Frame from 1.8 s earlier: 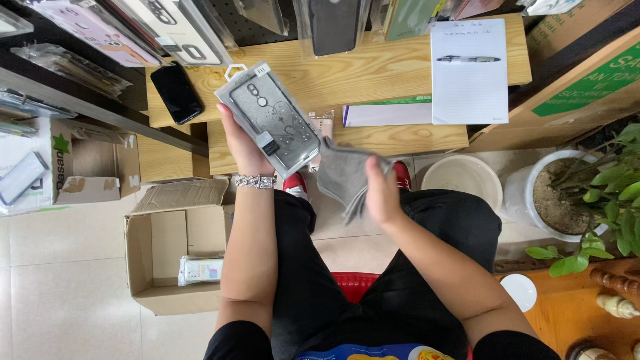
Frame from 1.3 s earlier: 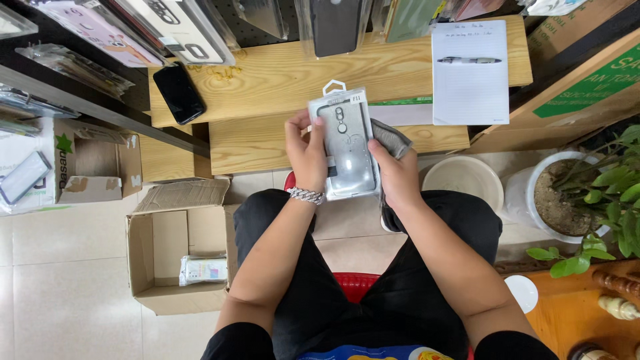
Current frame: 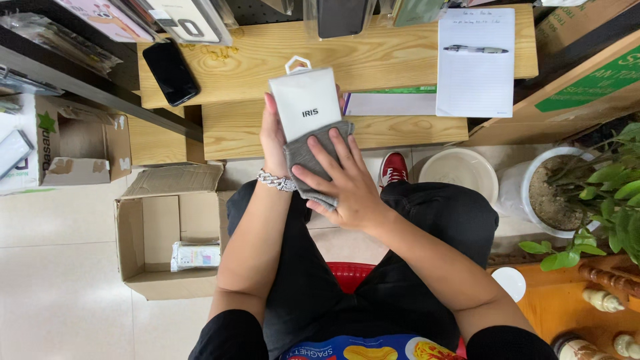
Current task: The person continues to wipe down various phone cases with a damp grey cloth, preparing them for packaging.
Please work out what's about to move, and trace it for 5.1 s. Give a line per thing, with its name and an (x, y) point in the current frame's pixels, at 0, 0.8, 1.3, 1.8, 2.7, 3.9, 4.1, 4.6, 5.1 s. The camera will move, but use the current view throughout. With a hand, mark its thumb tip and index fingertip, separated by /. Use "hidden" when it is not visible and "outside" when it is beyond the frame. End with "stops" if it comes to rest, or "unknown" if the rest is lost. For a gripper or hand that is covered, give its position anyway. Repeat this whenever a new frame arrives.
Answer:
grey cleaning cloth: (312, 158) (370, 158) (390, 127) (409, 112) (416, 112) (424, 97) (416, 100) (429, 99) (445, 73)
boxed grey patterned phone case: (312, 128) (358, 112) (390, 144) (329, 128) (341, 59) (333, 59) stops
pink phone case in plastic sleeve: (325, 122) (325, 122) (325, 122) (325, 122) (325, 122) (322, 124) (322, 126) (345, 137) (369, 80)
left hand: (267, 100)/(323, 85) (365, 154)/(317, 78) (382, 196)/(369, 109) (303, 98)/(286, 77) (317, 67)/(314, 40) (333, 152)/(312, 139) (332, 157)/(313, 143) (347, 162)/(329, 147) (362, 126)/(358, 103)
right hand: (307, 208)/(292, 175) (378, 153)/(362, 130) (393, 106)/(366, 110) (445, 96)/(422, 100) (464, 103)/(430, 92) (466, 76)/(451, 79) (459, 78)/(438, 82) (473, 79)/(452, 80) (494, 58)/(468, 52)

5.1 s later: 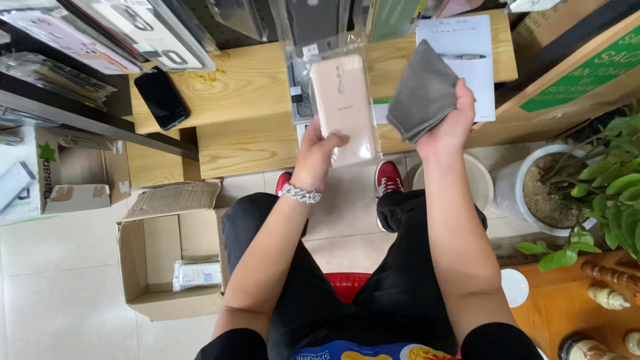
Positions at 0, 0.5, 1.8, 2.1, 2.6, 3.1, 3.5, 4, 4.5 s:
grey cleaning cloth: (423, 93) (385, 86) (344, 147) (396, 110) (364, 138) (379, 117) (372, 105) (331, 142) (360, 138)
pink phone case in plastic sleeve: (343, 108) (336, 112) (283, 97) (356, 122) (329, 111) (315, 107) (349, 151) (314, 107) (282, 101)
left hand: (346, 146)/(342, 123) (337, 153)/(323, 96) (274, 114)/(265, 85) (343, 143)/(341, 111) (312, 130)/(305, 100) (297, 123)/(287, 94) (348, 147)/(349, 115) (285, 118)/(302, 97) (297, 131)/(276, 96)
right hand: (466, 78)/(443, 73) (383, 105)/(379, 78) (356, 156)/(327, 136) (409, 116)/(395, 96) (349, 133)/(343, 126) (383, 117)/(384, 127) (352, 147)/(352, 102) (312, 189)/(298, 163) (381, 130)/(380, 139)

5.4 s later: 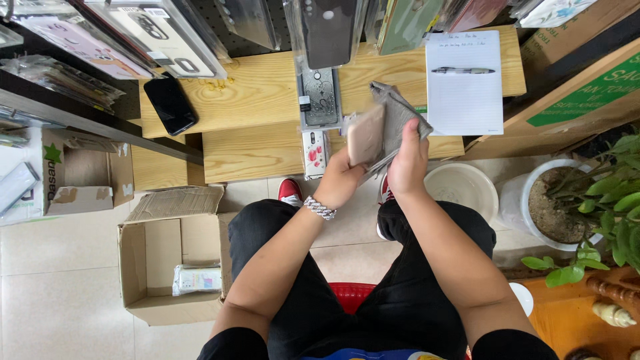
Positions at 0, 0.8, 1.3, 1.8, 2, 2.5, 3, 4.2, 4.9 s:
grey cleaning cloth: (398, 118) (355, 160) (346, 165) (325, 161) (341, 152) (385, 120) (337, 159) (343, 170) (369, 149)
pink phone case in plastic sleeve: (365, 136) (309, 121) (301, 116) (315, 115) (335, 115) (363, 176) (326, 129) (314, 140) (357, 184)
left hand: (361, 169)/(371, 144) (337, 136)/(330, 123) (326, 131)/(322, 121) (306, 125)/(326, 110) (307, 128)/(345, 123) (360, 156)/(373, 144) (316, 134)/(334, 121) (302, 124)/(329, 129) (349, 157)/(352, 122)
right hand: (412, 126)/(407, 126) (366, 148)/(364, 154) (358, 158)/(359, 166) (309, 204)/(303, 170) (318, 195)/(311, 158) (372, 138)/(372, 103) (340, 190)/(333, 154) (360, 192)/(339, 149) (374, 176)/(360, 131)

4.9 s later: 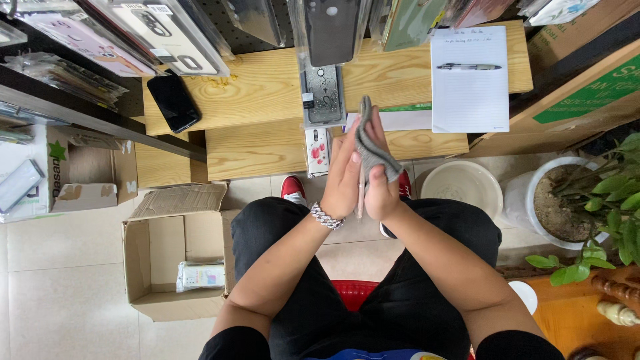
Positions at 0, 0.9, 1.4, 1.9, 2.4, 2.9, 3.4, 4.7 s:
grey cleaning cloth: (372, 145) (362, 138) (375, 133) (352, 136) (357, 133) (388, 123) (355, 141) (377, 137)
pink phone case in plastic sleeve: (360, 180) (349, 170) (353, 162) (347, 193) (349, 192) (343, 170) (342, 196) (331, 132)
left hand: (351, 153)/(355, 118) (349, 171)/(366, 156) (354, 167)/(373, 145) (354, 172)/(364, 141) (358, 176)/(365, 149) (348, 167)/(343, 116) (356, 168)/(366, 146) (329, 145)/(325, 117)
right hand: (376, 172)/(363, 127) (353, 172)/(343, 132) (374, 137)/(362, 117) (347, 177)/(334, 143) (345, 173)/(336, 140) (400, 125)/(388, 135) (345, 176)/(334, 142) (400, 131)/(383, 121)

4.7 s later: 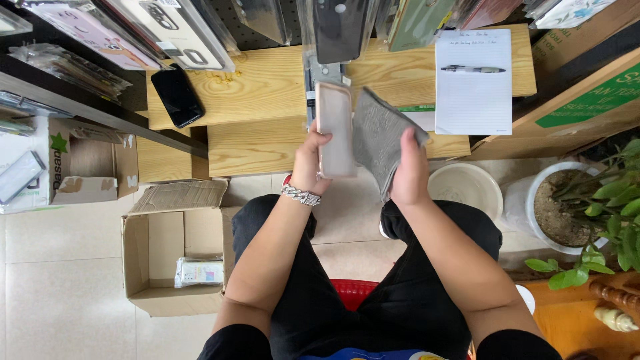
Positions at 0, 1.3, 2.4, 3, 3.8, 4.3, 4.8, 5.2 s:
grey cleaning cloth: (381, 136) (409, 113) (415, 107) (343, 148) (361, 136) (359, 137) (379, 128) (374, 133)
pink phone case in plastic sleeve: (335, 130) (343, 130) (371, 151) (346, 115) (348, 190) (351, 174) (355, 156) (347, 154)
left hand: (333, 144)/(329, 115) (343, 147)/(334, 112) (356, 159)/(358, 130) (309, 128)/(338, 110) (362, 162)/(371, 153) (356, 159)/(363, 154) (364, 158)/(372, 141) (353, 152)/(355, 113)
right hand: (405, 130)/(388, 120) (432, 100)/(414, 98) (406, 120)/(408, 88) (320, 187)/(317, 148) (363, 166)/(347, 132) (352, 166)/(341, 134) (379, 130)/(363, 112) (382, 162)/(374, 120)

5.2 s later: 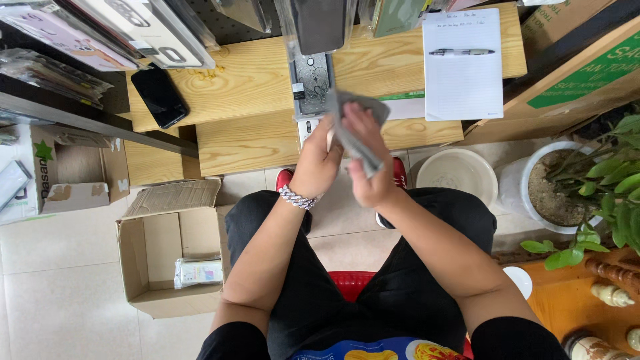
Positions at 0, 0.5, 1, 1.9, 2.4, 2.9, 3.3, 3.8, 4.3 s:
grey cleaning cloth: (358, 125) (361, 121) (369, 113) (367, 118) (329, 157) (364, 118) (352, 146) (359, 135) (363, 136)
pink phone case in plastic sleeve: (334, 148) (342, 159) (339, 169) (332, 173) (298, 144) (334, 175) (298, 133) (293, 109) (326, 120)
left hand: (340, 145)/(339, 105) (352, 158)/(354, 124) (338, 159)/(345, 117) (332, 157)/(329, 106) (284, 110)/(279, 99) (340, 144)/(335, 120) (278, 105)/(277, 105) (303, 115)/(291, 106) (334, 130)/(331, 125)
right hand: (368, 154)/(358, 112) (362, 133)/(351, 103) (385, 121)/(374, 128) (370, 122)/(358, 121) (332, 180)/(317, 154) (363, 127)/(353, 112) (365, 128)/(372, 136) (368, 130)/(363, 134) (359, 130)/(349, 111)

